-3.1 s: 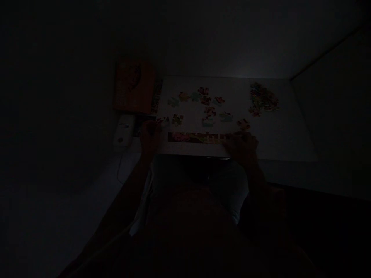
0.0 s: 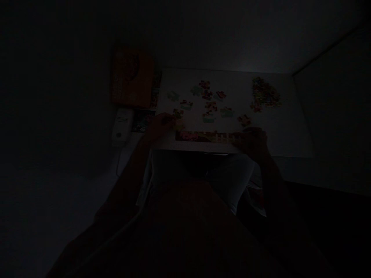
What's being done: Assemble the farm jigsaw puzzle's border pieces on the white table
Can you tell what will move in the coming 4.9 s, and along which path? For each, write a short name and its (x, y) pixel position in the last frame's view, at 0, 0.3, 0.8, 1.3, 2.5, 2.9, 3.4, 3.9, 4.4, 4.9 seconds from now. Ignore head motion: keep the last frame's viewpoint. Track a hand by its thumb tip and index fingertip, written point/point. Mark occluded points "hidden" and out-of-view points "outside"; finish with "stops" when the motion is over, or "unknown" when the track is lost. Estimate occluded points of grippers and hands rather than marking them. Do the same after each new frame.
orange and red puzzle piece: (244, 120) (244, 120) (244, 120) (244, 120) (244, 120) (244, 120) (241, 117) (242, 115) (241, 113) (236, 109)
green and yellow puzzle piece: (178, 114) (177, 113) (176, 107) (176, 107) (176, 107) (176, 107) (175, 105) (172, 101) stops
left hand: (174, 121)/(174, 120) (177, 122)/(178, 119) (179, 126)/(180, 119) (179, 129)/(178, 119) (179, 128)/(175, 113) (182, 127)/(170, 107) (182, 127)/(175, 110) (181, 127)/(174, 110) (179, 123)/(175, 111) (180, 122)/(175, 111)

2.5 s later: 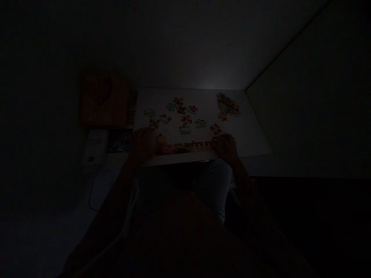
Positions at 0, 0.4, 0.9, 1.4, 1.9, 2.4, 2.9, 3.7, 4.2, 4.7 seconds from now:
teal puzzle piece with orange tip: (201, 124) (201, 124) (201, 124) (201, 124) (201, 124) (196, 121) (198, 114) stops
pale teal edge puzzle piece: (185, 130) (185, 130) (185, 130) (185, 130) (185, 130) (185, 130) (185, 125) (189, 122) stops
orange and red puzzle piece: (216, 129) (216, 129) (213, 127) (213, 126) (212, 125) (207, 122) (208, 115) stops
left hand: (159, 144)/(154, 129) (162, 142)/(148, 124) (162, 142)/(154, 126) (161, 142)/(153, 126) (158, 138)/(154, 128) (159, 138)/(154, 127) (161, 139)/(155, 128) (166, 147)/(156, 128) stops
right hand: (212, 144)/(213, 138) (213, 139)/(217, 132) (214, 134)/(215, 125) (210, 140)/(208, 133) (209, 142)/(205, 132) (192, 143)/(190, 132) (189, 138)/(189, 128) (181, 101)/(182, 95) unknown

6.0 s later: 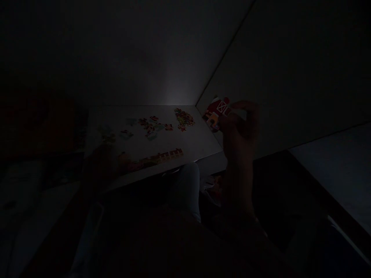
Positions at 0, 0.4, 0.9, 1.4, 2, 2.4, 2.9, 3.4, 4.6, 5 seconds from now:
red barn-door puzzle piece: (217, 114) (168, 136) (162, 144) stops
dark red puzzle piece: (144, 122) (144, 122) (144, 122) (144, 122) (144, 122) (144, 122) (144, 124) (139, 123) (123, 152) (123, 152)
left hand: (123, 156)/(114, 147) (126, 164)/(112, 147) (124, 162)/(113, 147) (124, 163)/(113, 147) (123, 163)/(114, 148) (120, 157)/(110, 146) (143, 126)/(139, 121) (138, 121)/(132, 117) (129, 169)/(131, 154) (131, 164)/(133, 153)
right hand: (217, 118)/(228, 110) (171, 138)/(177, 133) (162, 145)/(165, 140) (168, 134)/(172, 126) (166, 135)/(172, 132) stops

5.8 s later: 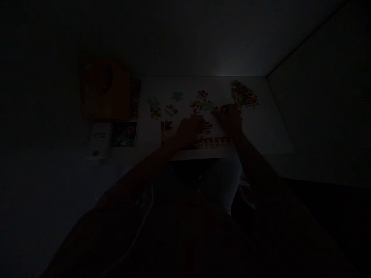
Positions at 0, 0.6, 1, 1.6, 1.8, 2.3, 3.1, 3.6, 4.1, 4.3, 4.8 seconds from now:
red barn-door puzzle piece: (206, 127) (165, 124) (170, 117) (174, 100) (166, 112) (166, 119) (166, 117) (163, 115) stops
teal puzzle piece with red roof edge: (170, 110) (170, 110) (172, 108) (176, 94) (173, 96) stops
green and yellow puzzle piece: (155, 112) (155, 112) (157, 107) (162, 92) stops
teal and green puzzle piece: (154, 103) (154, 103) (153, 99) (153, 85) stops
left hand: (201, 126)/(203, 125) (161, 121)/(163, 122) (170, 116)/(170, 117) (171, 95)/(170, 96) (164, 106)/(162, 108) (164, 117)/(166, 115) (172, 134)/(173, 123) (161, 99)/(162, 101) (158, 95)/(159, 100) stops
right hand: (214, 112)/(221, 110) (214, 113)/(221, 110) (214, 112)/(222, 110) (214, 112)/(221, 111) (215, 112)/(222, 110) (215, 112)/(222, 111) (214, 112)/(221, 111) (213, 111)/(221, 110) (213, 109)/(216, 110) (201, 99)/(204, 97) (199, 98)/(203, 94)

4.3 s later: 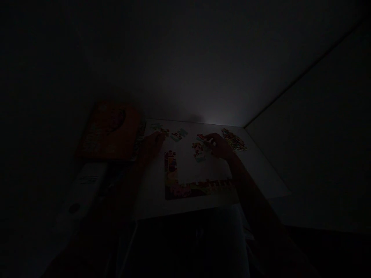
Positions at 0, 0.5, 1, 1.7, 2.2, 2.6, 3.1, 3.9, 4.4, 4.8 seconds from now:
teal puzzle piece with red roof edge: (176, 137) (176, 137) (176, 137) (183, 143) (176, 143) (170, 147) stops
teal puzzle piece with red roof peak: (201, 137) (201, 137) (201, 137) (201, 137) (201, 137) (201, 137) (200, 137) (200, 135) (181, 144) (176, 146)
left hand: (163, 134)/(163, 140) (163, 134)/(163, 140) (164, 133)/(165, 139) (167, 135)/(167, 138) (172, 141)/(170, 139) (167, 146)/(165, 144) (167, 146)/(164, 143) (165, 140)/(163, 140) (166, 140)/(164, 141) (168, 145)/(166, 142)
right hand: (203, 141)/(204, 140) (198, 139)/(202, 137) (185, 141)/(183, 133) (180, 147)/(179, 137) (176, 143)/(178, 139) (174, 149)/(171, 144) (184, 140)/(183, 132) (198, 136)/(199, 128) (185, 148)/(183, 143) (179, 148)/(172, 141)

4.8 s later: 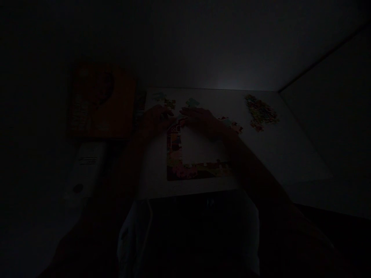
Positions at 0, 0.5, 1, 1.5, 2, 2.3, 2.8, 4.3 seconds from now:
teal puzzle piece with orange tip: (225, 122) (225, 122) (225, 122) (225, 122) (222, 119) (201, 128) (199, 133) hidden
red and cream patterned puzzle piece: (209, 124) (209, 124) (209, 124) (209, 124) (209, 124) (212, 123) (218, 121) (197, 124)
left hand: (173, 119)/(171, 116) (171, 120)/(170, 116) (176, 122)/(176, 118) (183, 125)/(178, 120) (182, 125)/(177, 119) (182, 125)/(177, 119) (180, 124)/(176, 119) (180, 123)/(176, 118)
right hand: (186, 123)/(177, 114) (187, 127)/(181, 123) (185, 128)/(180, 123) (219, 117)/(225, 112) (219, 120)/(225, 112) (202, 122)/(200, 108) (208, 123)/(212, 117) (196, 130)/(191, 125)

